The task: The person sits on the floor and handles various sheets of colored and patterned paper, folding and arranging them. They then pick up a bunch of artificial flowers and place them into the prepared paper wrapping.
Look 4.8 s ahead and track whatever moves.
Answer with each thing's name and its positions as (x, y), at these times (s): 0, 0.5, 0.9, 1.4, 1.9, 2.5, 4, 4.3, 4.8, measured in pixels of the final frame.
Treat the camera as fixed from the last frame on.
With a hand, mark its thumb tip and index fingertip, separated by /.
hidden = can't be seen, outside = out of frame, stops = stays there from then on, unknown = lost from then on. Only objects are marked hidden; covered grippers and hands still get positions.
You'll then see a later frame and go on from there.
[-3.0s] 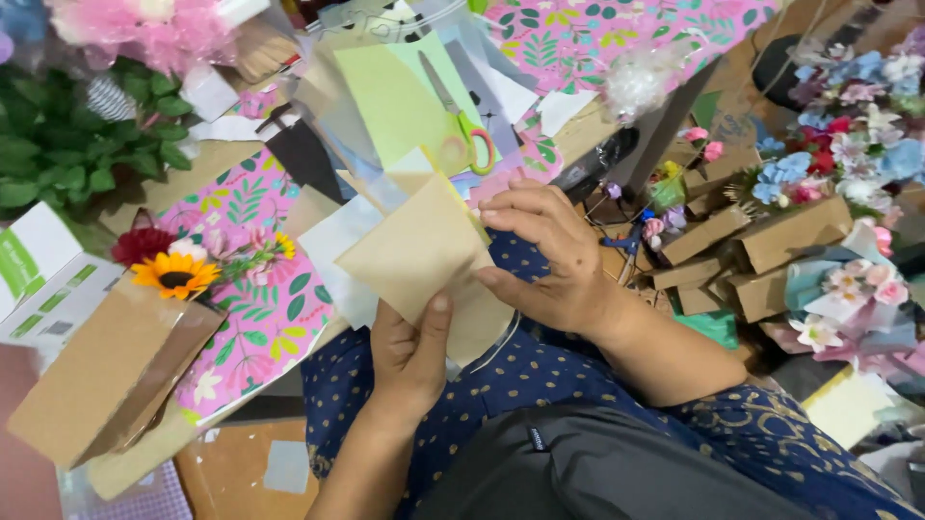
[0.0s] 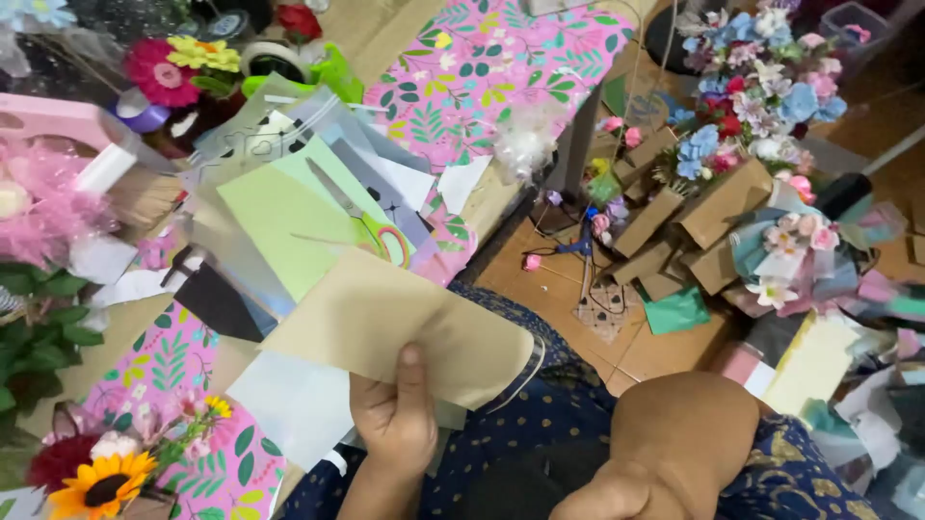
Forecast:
beige wrapping paper sheet: (397, 329) (397, 372) (343, 465) (309, 501) outside outside (340, 391) stops
left hand: (405, 353)/(382, 312) (426, 396)/(407, 344) (341, 467)/(339, 410) (309, 510)/(300, 454) outside outside (284, 378)/(241, 377) (277, 375)/(221, 366) (271, 377)/(219, 367)

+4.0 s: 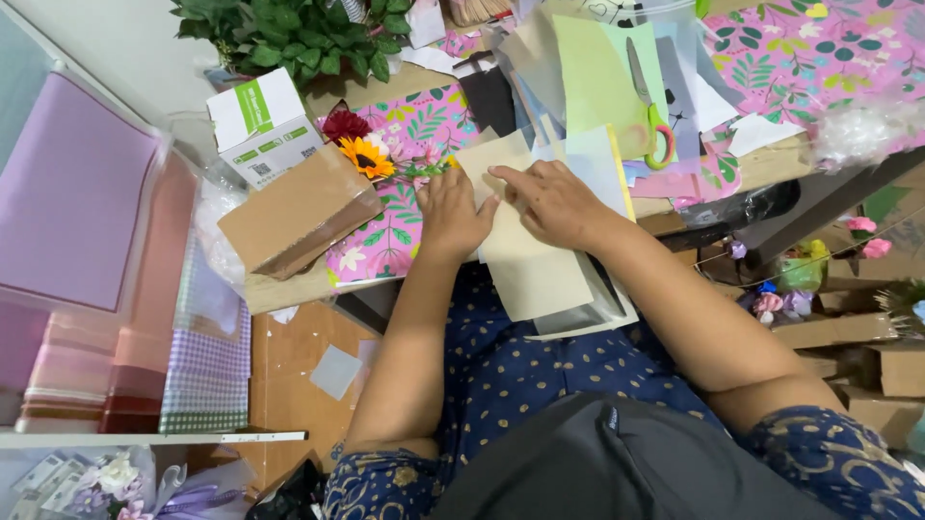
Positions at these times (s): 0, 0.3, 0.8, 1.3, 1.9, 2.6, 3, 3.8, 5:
left hand: (496, 199)/(465, 178) (491, 194)/(458, 160) stops
right hand: (533, 207)/(495, 170) (525, 203)/(491, 182) (518, 200)/(490, 190) (511, 197)/(499, 197) (503, 197)/(499, 196) (508, 197)/(496, 198) (510, 201)/(497, 197) (505, 193)/(507, 189) (493, 195)/(509, 200)

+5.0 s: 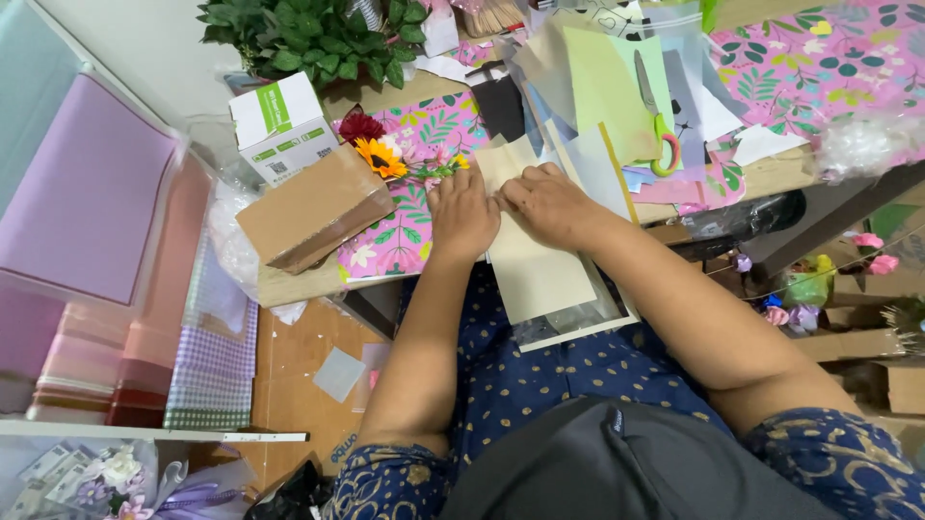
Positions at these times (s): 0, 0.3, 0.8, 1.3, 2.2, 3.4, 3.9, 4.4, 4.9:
beige wrapping paper sheet: (532, 246) (534, 247) (532, 248) (533, 247) (528, 245) (519, 248) (517, 236) (513, 242) (497, 225)
left hand: (491, 200)/(476, 168) (491, 199)/(477, 166) (491, 199)/(477, 163) (493, 199)/(481, 172) (489, 198)/(478, 166) (491, 197)/(477, 168) (488, 200)/(478, 166) (482, 202)/(470, 189) (468, 189)/(464, 181)
right hand: (505, 204)/(520, 209) (508, 203)/(519, 210) (509, 204)/(517, 207) (513, 205)/(514, 204) (513, 204)/(509, 202) (511, 207)/(512, 200) (593, 155)/(590, 156) (901, 136)/(895, 136) (874, 112)/(881, 111)

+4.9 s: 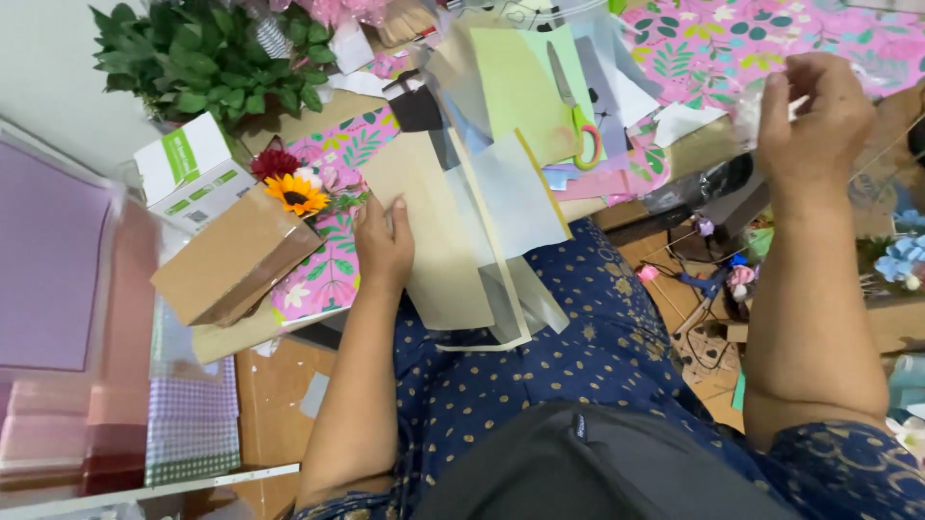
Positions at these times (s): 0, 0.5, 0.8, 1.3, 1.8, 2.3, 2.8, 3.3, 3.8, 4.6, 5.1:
beige wrapping paper sheet: (434, 234) (383, 260) (417, 283) (441, 354) (317, 210) (230, 200) (279, 181) (419, 326) (441, 327) (461, 255) (471, 250)
white paper sheet with gold edge: (513, 196) (473, 203) (444, 168) (375, 285) (381, 289) (309, 259) (342, 242) (365, 247) (376, 247) (445, 248) (461, 250)
translucent pale yellow wrapping sheet: (532, 293) (532, 293) (532, 293) (532, 293) (490, 235) (484, 236) (504, 204) (507, 193) (611, 134) (469, 247) (474, 250)
left hand: (396, 203)/(394, 195) (345, 234)/(326, 220) (383, 252)/(365, 244) (368, 279)/(318, 254) (359, 292)/(273, 245) (294, 285)/(187, 265) (325, 256)/(265, 225) (346, 259)/(301, 229) (351, 257)/(270, 231) (442, 256)/(433, 224) (452, 266)/(444, 234)
right hand: (776, 72)/(781, 71) (531, 210)/(555, 158) (526, 192)/(520, 188) (455, 333)/(435, 268) (545, 235)/(527, 197) (565, 216)/(548, 178) (586, 205)/(581, 169) (590, 207)/(589, 168) (699, 179)/(710, 146) (517, 300)/(519, 251) (546, 192)/(559, 166)

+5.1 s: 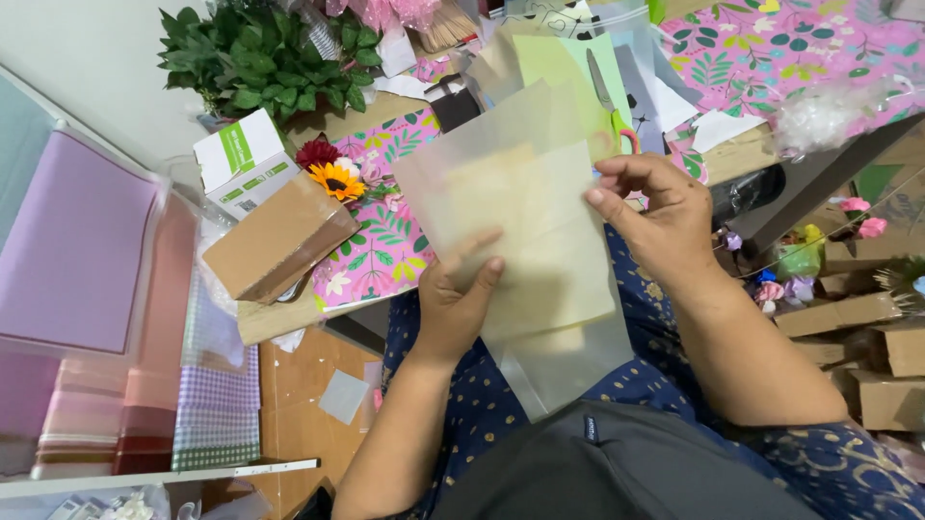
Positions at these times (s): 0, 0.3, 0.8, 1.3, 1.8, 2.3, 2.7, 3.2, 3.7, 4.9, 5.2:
beige wrapping paper sheet: (517, 246) (498, 339) (451, 116) (562, 193) (559, 198) (427, 381) (448, 373) (427, 155) (429, 167) (481, 354) (475, 234)
white paper sheet with gold edge: (517, 240) (447, 243) (466, 174) (526, 267) (531, 274) (435, 268) (453, 258) (465, 250) (478, 249) (493, 256) (491, 248)
translucent pale yellow wrapping sheet: (520, 246) (557, 221) (571, 268) (635, 282) (662, 265) (555, 165) (574, 159) (590, 155) (632, 135) (530, 189) (496, 205)
left hand: (499, 260)/(491, 230) (445, 246)/(430, 213) (525, 288)/(453, 185) (537, 264)/(541, 261) (533, 267)/(533, 266) (403, 242)/(400, 237) (411, 240)/(407, 233) (434, 234)/(433, 227) (450, 247)/(445, 234) (486, 259)/(448, 205) (475, 258)/(429, 207)
right hand: (593, 192)/(607, 168) (631, 161)/(640, 156) (601, 240)/(590, 236) (595, 249)/(590, 249) (613, 259)/(616, 255) (867, 116)/(880, 120) (821, 112)/(823, 109) (829, 98)/(832, 100) (597, 237)/(603, 228) (599, 234)/(609, 182) (577, 257)/(593, 193)

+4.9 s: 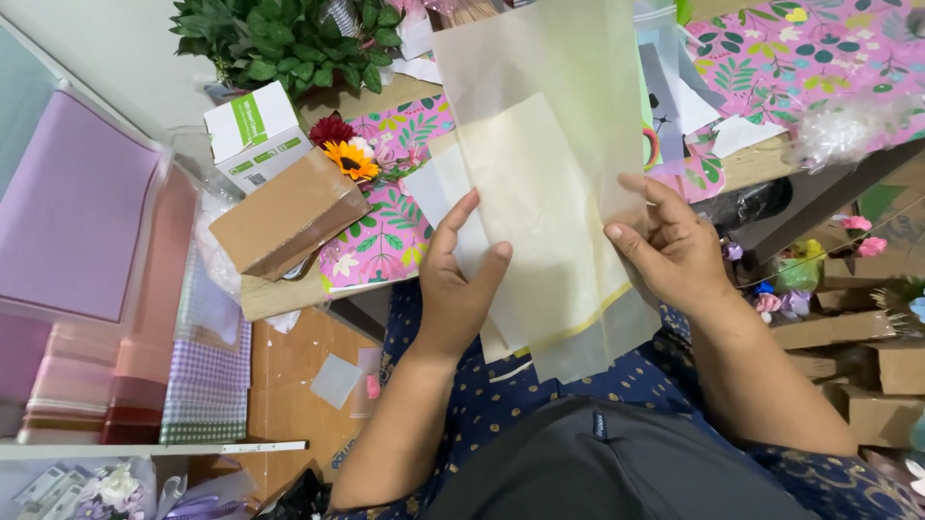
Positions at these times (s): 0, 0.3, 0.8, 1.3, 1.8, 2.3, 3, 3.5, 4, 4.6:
beige wrapping paper sheet: (494, 344) (495, 222) (458, 149) (520, 320) (547, 274) (562, 91) (562, 138) hidden hidden hidden
white paper sheet with gold edge: (513, 246) (509, 237) (503, 190) (515, 238) (565, 182) (577, 13) (566, 90) hidden hidden hidden
translucent pale yellow wrapping sheet: (552, 181) (517, 195) (515, 273) (516, 201) (557, 157) (580, 43) (564, 101) (556, 94) (558, 103) (558, 103)
green-handled scissors: (649, 144) (649, 144) (649, 144) (649, 144) (651, 154) (653, 160) (678, 103) (619, 82) (591, 120) (591, 121)
left hand: (506, 248)/(469, 191) (493, 247)/(450, 191) (479, 261)/(380, 190) (490, 255)/(403, 189) (524, 243)/(506, 210) (519, 53)/(489, 14) (542, 145)/(542, 131) (541, 143)/(542, 130) (428, 171)/(408, 127) (325, 233)/(270, 170)
right hand: (617, 231)/(631, 179) (593, 254)/(615, 189) (536, 286)/(535, 243) (574, 224)/(597, 167) (618, 184)/(656, 125) (649, 155)/(659, 135) (690, 136)/(698, 110) (611, 160)/(614, 120) (589, 175)/(592, 139) (591, 170)/(607, 134)

